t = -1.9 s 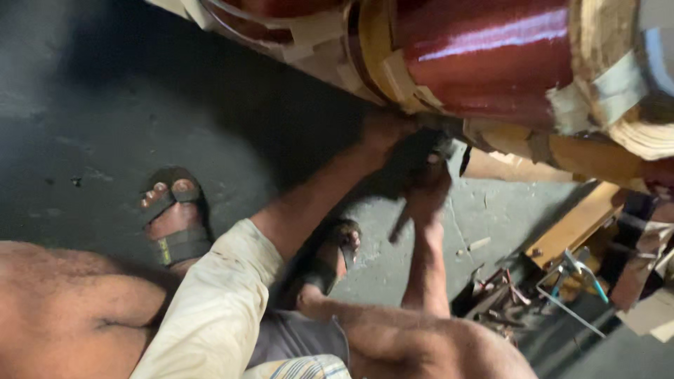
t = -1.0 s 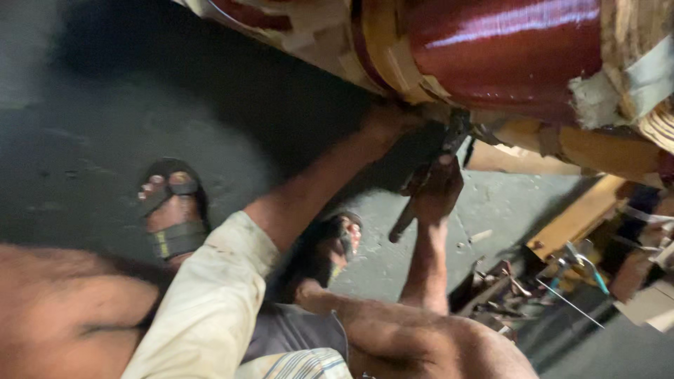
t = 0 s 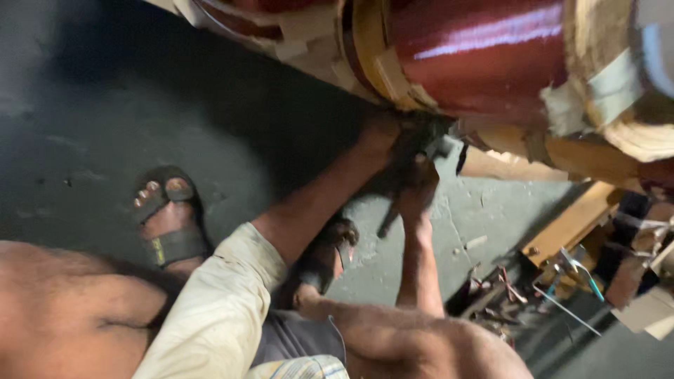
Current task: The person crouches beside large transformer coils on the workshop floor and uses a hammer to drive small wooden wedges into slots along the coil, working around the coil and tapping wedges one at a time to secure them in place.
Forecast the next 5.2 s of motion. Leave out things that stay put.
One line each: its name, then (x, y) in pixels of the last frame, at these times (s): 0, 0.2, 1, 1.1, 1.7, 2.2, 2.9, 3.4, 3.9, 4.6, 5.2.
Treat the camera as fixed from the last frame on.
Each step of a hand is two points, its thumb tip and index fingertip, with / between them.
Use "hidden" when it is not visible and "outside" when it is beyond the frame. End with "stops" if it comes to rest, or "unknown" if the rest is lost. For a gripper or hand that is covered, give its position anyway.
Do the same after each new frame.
metal ball-peen hammer: (419, 168) (442, 180) (454, 179) (417, 172) (420, 182) (346, 219) (348, 226) stops
left hand: (409, 116)/(419, 101) (413, 124)/(418, 115) (405, 122)/(407, 120) (403, 123)/(404, 122) (398, 151)/(398, 127) (396, 119)/(410, 87) (395, 112)/(406, 102) (361, 100)/(377, 88) (363, 84)/(382, 80) (312, 94)/(322, 87) (361, 118)/(375, 111)
right hand: (433, 166)/(422, 170) (438, 169)/(427, 170) (428, 166)/(417, 173) (433, 166)/(420, 170) (419, 188)/(408, 189) (329, 224)/(330, 229) (329, 228)/(331, 227) (335, 220)/(334, 222) stops

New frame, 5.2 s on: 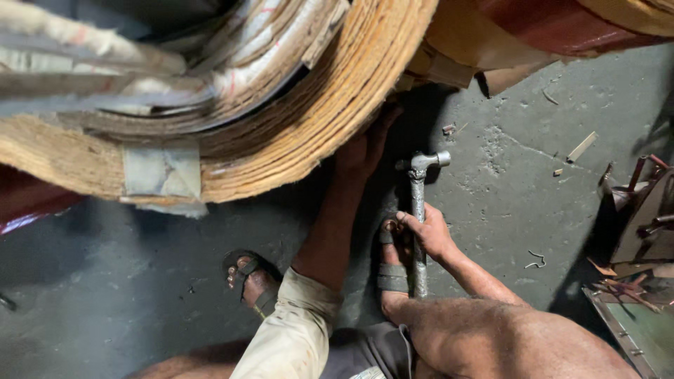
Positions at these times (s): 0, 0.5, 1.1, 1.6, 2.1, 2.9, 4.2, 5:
metal ball-peen hammer: (418, 208) (421, 208) (427, 157) (433, 151) (442, 140) (424, 142) (429, 142) (383, 221)
left hand: (360, 112)/(369, 95) (339, 102)/(337, 91) (388, 86)/(379, 73) (392, 88)/(384, 74) (387, 95)/(379, 82) (392, 87)/(384, 74) (406, 109)/(404, 101) (350, 100)/(332, 110)
right hand: (401, 216)/(404, 218) (411, 222)/(413, 216) (419, 136)/(421, 136) (414, 132)/(422, 118) (423, 123)/(429, 118) (414, 130)/(427, 126) (415, 128)/(424, 112) (376, 237)/(385, 235)

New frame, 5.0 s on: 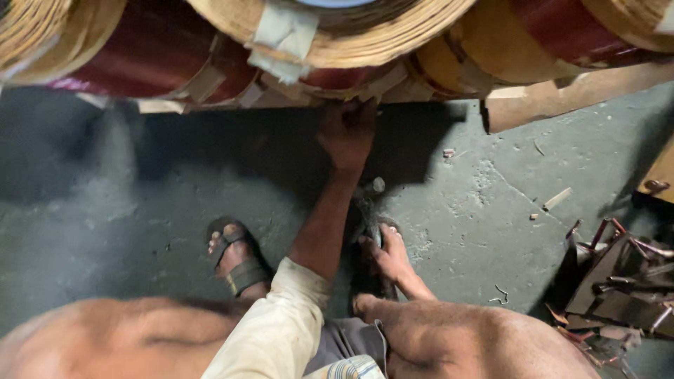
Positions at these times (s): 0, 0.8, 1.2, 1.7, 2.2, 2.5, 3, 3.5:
metal ball-peen hammer: (373, 226) (373, 226) (416, 226) (347, 266) (360, 230) (353, 186) (347, 170) (338, 156)
left hand: (374, 103)/(355, 107) (257, 206)/(246, 195) (312, 125)/(292, 90) (313, 104)/(309, 77) (325, 108)/(318, 87) (301, 124)/(303, 105) (317, 114)/(319, 102) (315, 115)/(314, 97)
right hand: (363, 239)/(371, 240) (364, 235)/(368, 215) (429, 252)/(427, 218) (367, 294)/(372, 269) (349, 251)/(360, 232) (337, 203)/(343, 192) (341, 171)/(339, 180) (335, 141)/(332, 160)

